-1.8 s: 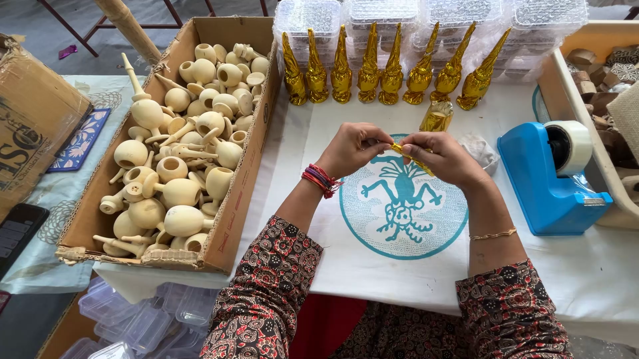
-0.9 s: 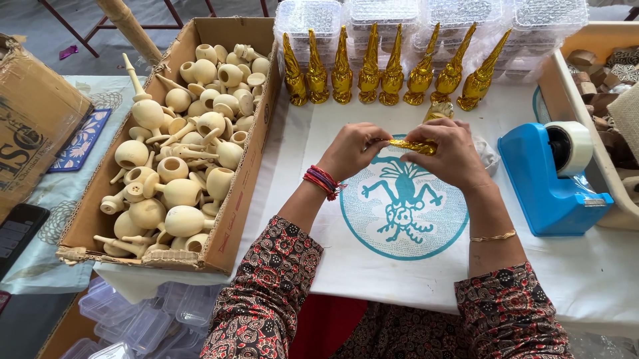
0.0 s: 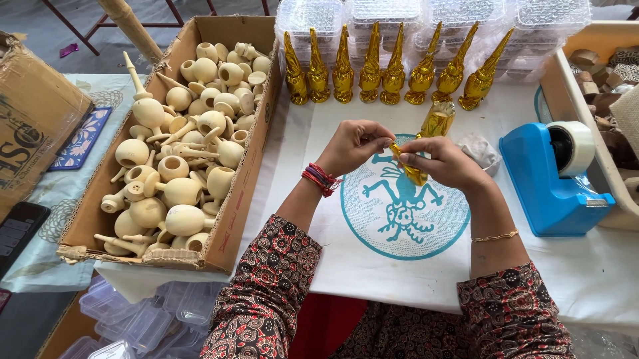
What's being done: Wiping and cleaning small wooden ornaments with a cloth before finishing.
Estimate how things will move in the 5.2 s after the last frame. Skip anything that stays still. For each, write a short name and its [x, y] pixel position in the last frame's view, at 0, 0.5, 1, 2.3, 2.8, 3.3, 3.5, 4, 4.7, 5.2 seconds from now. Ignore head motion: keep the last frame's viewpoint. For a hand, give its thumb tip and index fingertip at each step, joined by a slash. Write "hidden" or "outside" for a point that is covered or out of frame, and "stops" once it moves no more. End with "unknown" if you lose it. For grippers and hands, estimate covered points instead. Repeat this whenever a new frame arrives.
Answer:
gold foil-wrapped pointed lid: [407, 165] [412, 135] [416, 124] [428, 125] [432, 128] [497, 101] [498, 98] [462, 107] [460, 113] [469, 112]
gold foil-wrapped ornament base: [437, 120] [437, 120] [437, 120] [437, 120] [437, 120] [437, 120] [437, 120] [447, 129] [445, 137] [442, 139]
left hand: [388, 142]/[393, 139] [383, 120]/[385, 102] [410, 151]/[414, 122] [394, 130]/[410, 127] [396, 135]/[398, 129] [415, 138]/[414, 117] [425, 123]/[429, 97] [435, 112]/[435, 109] [439, 123]/[446, 118] [438, 123]/[443, 119]
right hand: [401, 161]/[395, 157] [412, 142]/[407, 133] [411, 135]/[408, 125] [408, 147]/[414, 124] [407, 147]/[416, 128] [467, 119]/[479, 103] [468, 115]/[482, 104] [444, 128]/[453, 114] [448, 136]/[453, 121] [455, 126]/[467, 112]

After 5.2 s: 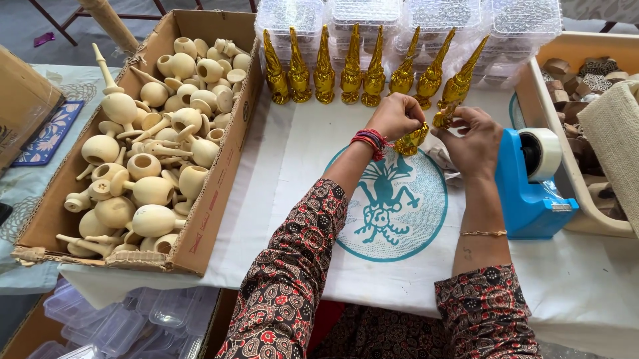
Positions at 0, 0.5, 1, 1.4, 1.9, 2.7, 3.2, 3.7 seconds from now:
gold foil-wrapped pointed lid: [445, 114] [436, 114] [430, 104] [432, 104] [430, 108] [429, 113] [429, 115] [434, 114]
gold foil-wrapped ornament base: [410, 140] [407, 139] [405, 141] [414, 140] [427, 142] [431, 143] [432, 142] [410, 142]
left hand: [417, 124]/[422, 120] [416, 112]/[422, 109] [432, 120]/[424, 117] [433, 121]/[424, 111] [430, 126]/[421, 117] [420, 131]/[424, 117] [424, 136]/[429, 123] [427, 146]/[434, 125]
right hand: [432, 128]/[443, 114] [424, 130]/[430, 117] [423, 128]/[430, 113] [432, 128]/[434, 116] [433, 129]/[433, 121] [414, 145]/[423, 118] [429, 127]/[430, 113] [428, 124]/[430, 114]

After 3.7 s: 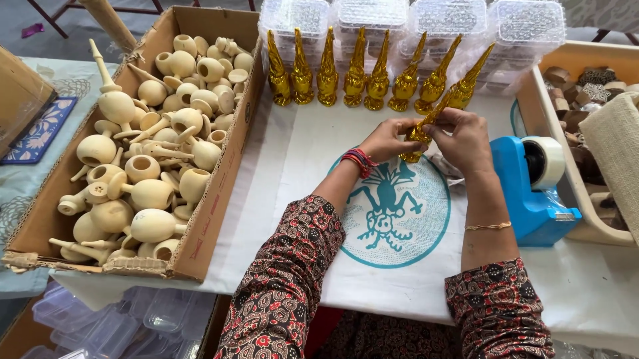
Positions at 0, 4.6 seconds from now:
gold foil-wrapped pointed lid: [432, 116] [498, 79]
gold foil-wrapped ornament base: [414, 145] [477, 104]
left hand: [425, 147]/[431, 127] [367, 311]/[384, 306]
right hand: [426, 126]/[428, 116] [515, 105]/[548, 82]

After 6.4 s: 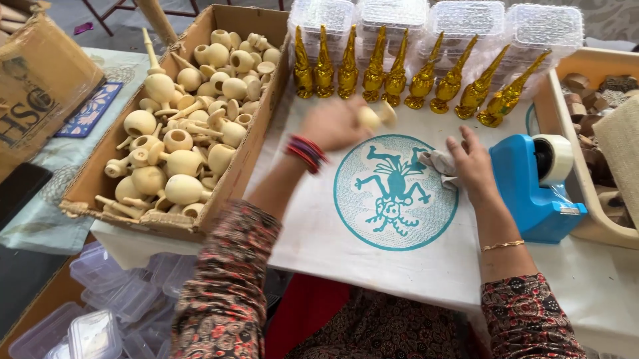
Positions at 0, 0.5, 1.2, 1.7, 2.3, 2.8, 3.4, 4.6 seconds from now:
gold foil-wrapped ornament base: [497, 108] [510, 103] [511, 103] [499, 111] stops
crumpled white cloth: [440, 166] [456, 166] [456, 166] [448, 168] [414, 128] [408, 139] [419, 139] [423, 145]
round wooden ornament with foot: [371, 118] [421, 174] [422, 173] [396, 140] [400, 135] [397, 140] [407, 147] [411, 150]
left hand: [368, 131]/[356, 115] [422, 185]/[419, 162] [422, 186]/[419, 162] [402, 150]/[392, 136] [408, 136]/[393, 122] [394, 130]/[395, 138] [399, 134]/[400, 142] [408, 132]/[407, 136]
right hand: [446, 142]/[459, 127] [490, 108]/[553, 96] [502, 100]/[566, 89] [434, 150]/[445, 133] [417, 127]/[415, 121] [402, 146]/[403, 129] [411, 142]/[411, 133] [421, 135]/[410, 141]

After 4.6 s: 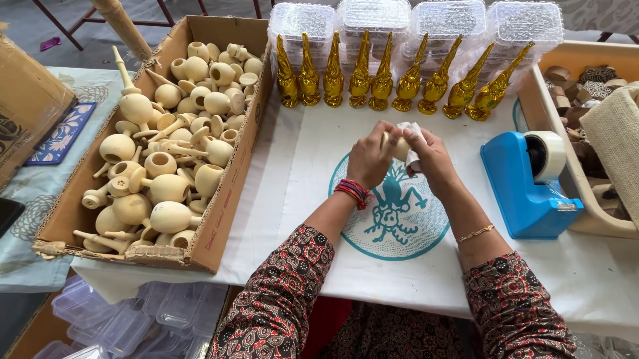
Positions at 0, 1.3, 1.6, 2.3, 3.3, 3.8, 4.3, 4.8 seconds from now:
crumpled white cloth: [411, 142] [399, 151] [403, 144] [404, 149] [407, 149] [409, 146] stops
round wooden ornament with foot: [399, 148] [386, 144] [387, 136] [390, 145] [393, 148] [396, 149] [400, 151] [400, 152]
left hand: [394, 129]/[393, 133] [376, 128]/[389, 135] [383, 128]/[389, 133] [385, 134]/[393, 144] [389, 135]/[395, 132] [383, 128]/[396, 135] [387, 132]/[397, 139] [388, 132]/[398, 134]
right hand: [408, 132]/[397, 138] [381, 154]/[390, 134] [391, 142]/[394, 141] [388, 149]/[400, 135] [390, 148]/[397, 136] [392, 147]/[399, 138] [398, 146]/[401, 142] [402, 144]/[402, 143]

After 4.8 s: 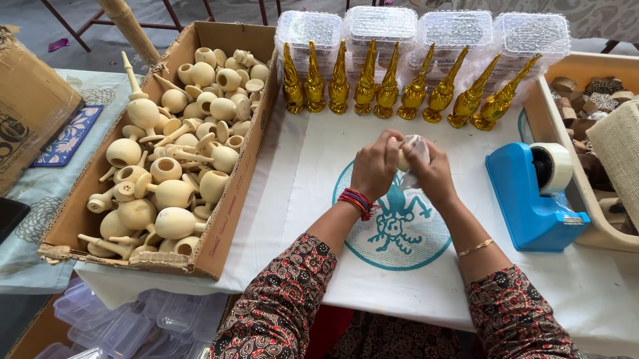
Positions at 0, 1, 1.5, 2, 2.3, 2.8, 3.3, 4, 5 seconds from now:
crumpled white cloth: [416, 153] [416, 155] [421, 152] [417, 161] [409, 158] [408, 158] [415, 151] [400, 138] [405, 146]
left hand: [390, 138]/[400, 140] [394, 137]/[402, 140] [394, 137]/[402, 139] [398, 138]/[403, 139] [387, 134]/[400, 149] [386, 137]/[396, 148] [388, 137]/[397, 142] [390, 141]/[398, 142] [388, 139]/[395, 126]
right hand: [404, 150]/[404, 148] [407, 147]/[400, 152] [412, 142]/[404, 149] [412, 143]/[401, 155] [392, 160]/[402, 142] [394, 156]/[405, 140] [400, 150]/[411, 137] [395, 148]/[396, 139] [408, 143]/[395, 145]

